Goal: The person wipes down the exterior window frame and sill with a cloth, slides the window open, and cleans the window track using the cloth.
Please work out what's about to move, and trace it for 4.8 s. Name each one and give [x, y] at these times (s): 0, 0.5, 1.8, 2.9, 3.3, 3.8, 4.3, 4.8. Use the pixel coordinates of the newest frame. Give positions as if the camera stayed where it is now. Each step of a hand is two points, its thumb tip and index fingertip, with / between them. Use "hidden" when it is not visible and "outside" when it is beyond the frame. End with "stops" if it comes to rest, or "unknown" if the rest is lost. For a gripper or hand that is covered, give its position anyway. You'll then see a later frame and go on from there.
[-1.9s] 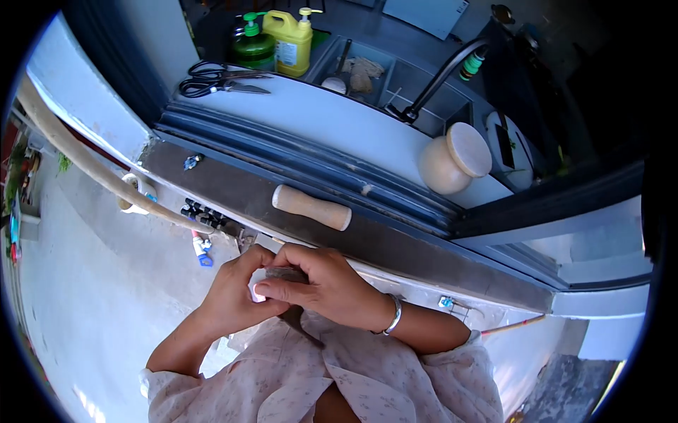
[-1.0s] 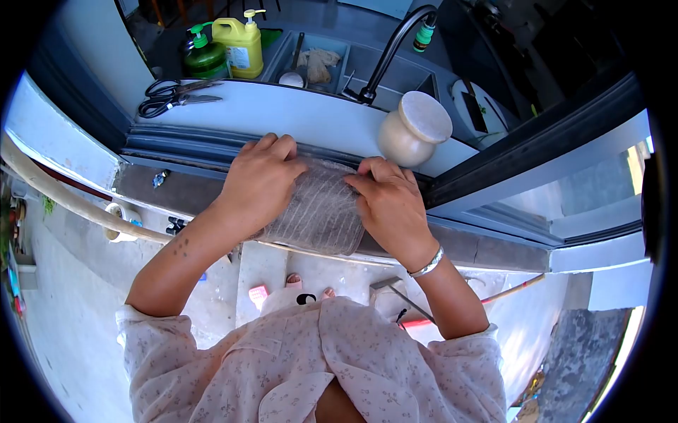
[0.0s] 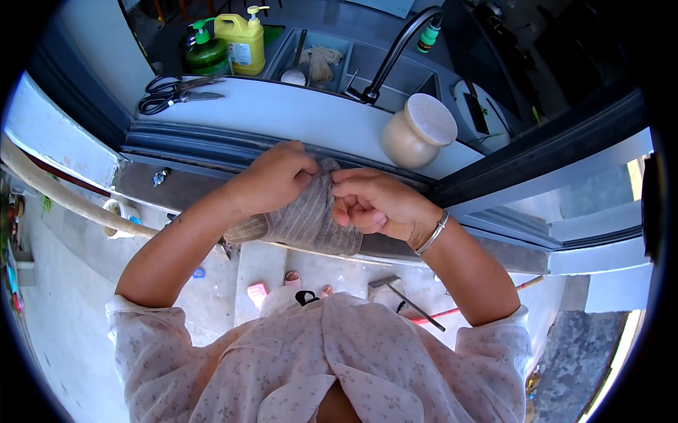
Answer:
grey striped cloth: [310, 214] [336, 224] [407, 226] [402, 203] [401, 222] [387, 238] stops
left hand: [305, 180]/[312, 173] [317, 220]/[322, 212] [389, 269]/[399, 260] [389, 261]/[389, 252] [384, 277]/[399, 264] [384, 166]/[392, 168] [384, 166]/[393, 168] [379, 160]/[380, 157]
right hand: [332, 193]/[330, 201] [361, 227]/[343, 221] [417, 221]/[422, 192] [412, 197]/[422, 164] [425, 233]/[427, 214] [415, 242]/[417, 227] stops

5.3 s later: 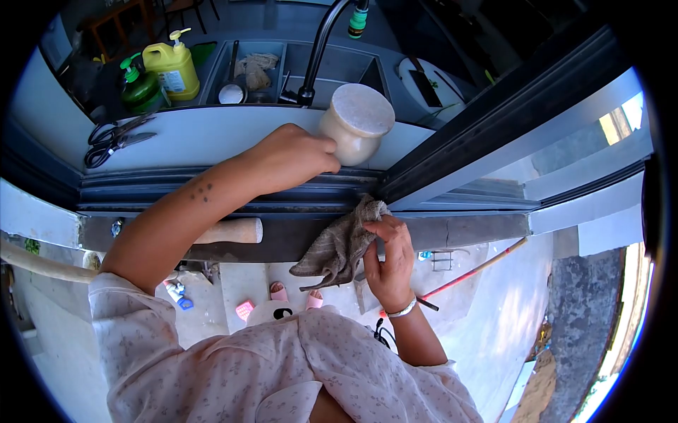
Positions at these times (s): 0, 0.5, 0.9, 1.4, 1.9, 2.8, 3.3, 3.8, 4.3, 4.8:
grey striped cloth: [339, 244] [339, 244] [339, 244] [338, 245] [339, 244] [330, 245] [322, 242] [315, 252] [303, 252] [275, 245]
left hand: [311, 169]/[326, 169] [315, 167]/[318, 163] [295, 164]/[294, 161] [316, 169]/[324, 166] [316, 168]/[322, 165] [228, 169]/[225, 166] [187, 206]/[190, 200] [176, 221]/[177, 214] [161, 213]/[160, 204] [156, 225]/[154, 215]
right hand: [372, 242]/[369, 225] [373, 241]/[368, 224] [373, 241]/[368, 224] [372, 240]/[368, 224] [372, 239]/[368, 222] [362, 235]/[352, 217] [334, 196]/[344, 167] [330, 188]/[326, 167] [296, 185]/[288, 169] [240, 179]/[229, 169]

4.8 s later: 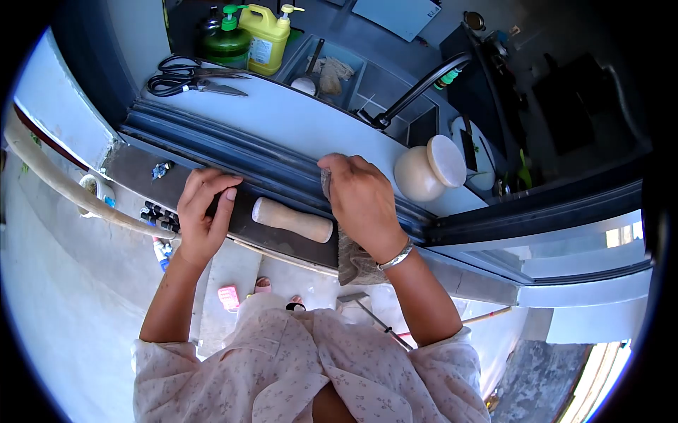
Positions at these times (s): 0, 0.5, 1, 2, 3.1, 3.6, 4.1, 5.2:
grey striped cloth: [350, 252] [357, 219] [345, 217] [309, 238] [232, 166] [192, 159] [193, 161] [187, 155]
left hand: [230, 189]/[235, 179] [257, 166]/[261, 156] [257, 163]/[262, 154] [276, 240]/[279, 212] [269, 235]/[261, 213] [274, 233]/[267, 210] stops
right hand: [337, 180]/[330, 167] [390, 180]/[387, 162] [346, 167]/[333, 134] [276, 177]/[277, 141] [184, 110]/[179, 93] [128, 123]/[126, 116] [118, 131]/[127, 123] [129, 122]/[121, 123]

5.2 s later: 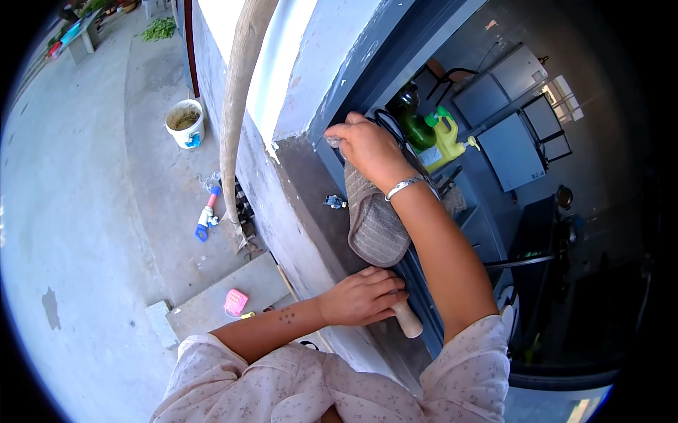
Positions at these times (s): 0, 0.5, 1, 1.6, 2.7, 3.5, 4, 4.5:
grey striped cloth: [372, 215] [375, 224] [381, 223] [361, 206] [375, 229] [389, 257] [398, 276] [405, 301]
wooden pestle: [404, 313] [404, 313] [404, 313] [404, 313] [404, 313] [404, 313] [405, 324] [368, 299]
left hand: [393, 312]/[406, 295] [393, 313]/[407, 296] [395, 313]/[408, 295] [395, 311]/[407, 294] [394, 313]/[408, 297] [389, 317]/[410, 302] [386, 320]/[407, 311] [347, 296]/[366, 285]
right hand: [344, 142]/[332, 133] [359, 169]/[348, 165] [363, 171]/[359, 158] [331, 134]/[332, 128] [363, 177]/[353, 169] [394, 222]/[381, 216] [415, 262]/[403, 257] [421, 284]/[411, 276]

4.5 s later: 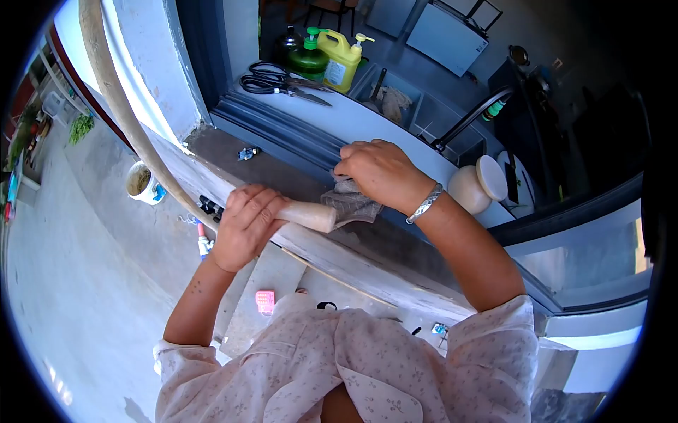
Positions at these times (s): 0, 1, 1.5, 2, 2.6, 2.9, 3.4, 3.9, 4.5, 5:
grey striped cloth: [351, 201] [374, 215] [388, 213] [393, 218] [393, 220] [394, 222] [396, 230] [399, 234] [401, 236] [403, 239]
wooden pestle: [298, 213] [288, 180] stops
left hand: [284, 221]/[286, 200] [284, 191]/[291, 167] [318, 193]/[324, 170] [345, 192]/[344, 181] [337, 170]/[331, 161] [337, 184]/[345, 177] [332, 180]/[347, 180] [320, 174]/[340, 172] [322, 166]/[338, 167] [316, 185]/[315, 177]
right hand: [356, 176]/[341, 175] [394, 192]/[386, 179] [414, 206]/[413, 189] [418, 218]/[418, 199] unknown

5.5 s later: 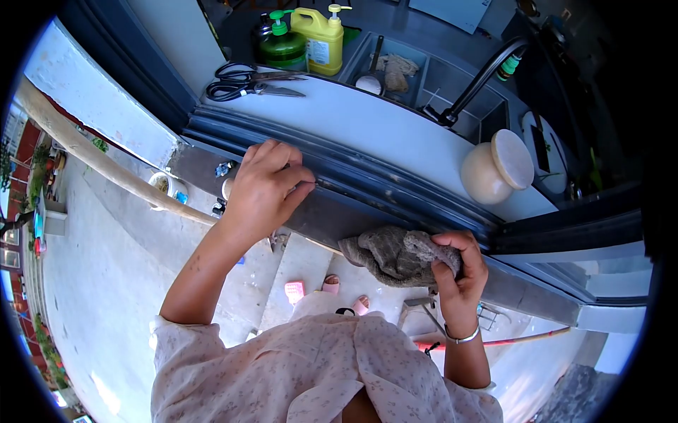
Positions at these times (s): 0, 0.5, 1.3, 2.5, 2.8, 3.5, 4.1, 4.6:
grey striped cloth: [397, 255] [420, 259] [481, 290] [466, 283] [468, 282] [453, 284] [422, 242] [426, 260]
left hand: [305, 192]/[306, 180] [269, 237]/[255, 234] [359, 244]/[358, 240] [353, 237]/[352, 232] [352, 240]/[352, 234] [353, 242]/[352, 237] stops
right hand: [436, 263]/[438, 242] [468, 266]/[469, 243] [489, 265]/[499, 246] [476, 258]/[474, 249] [486, 243]/[488, 243] [456, 237]/[454, 230] [422, 210]/[421, 200] [423, 220]/[420, 212]

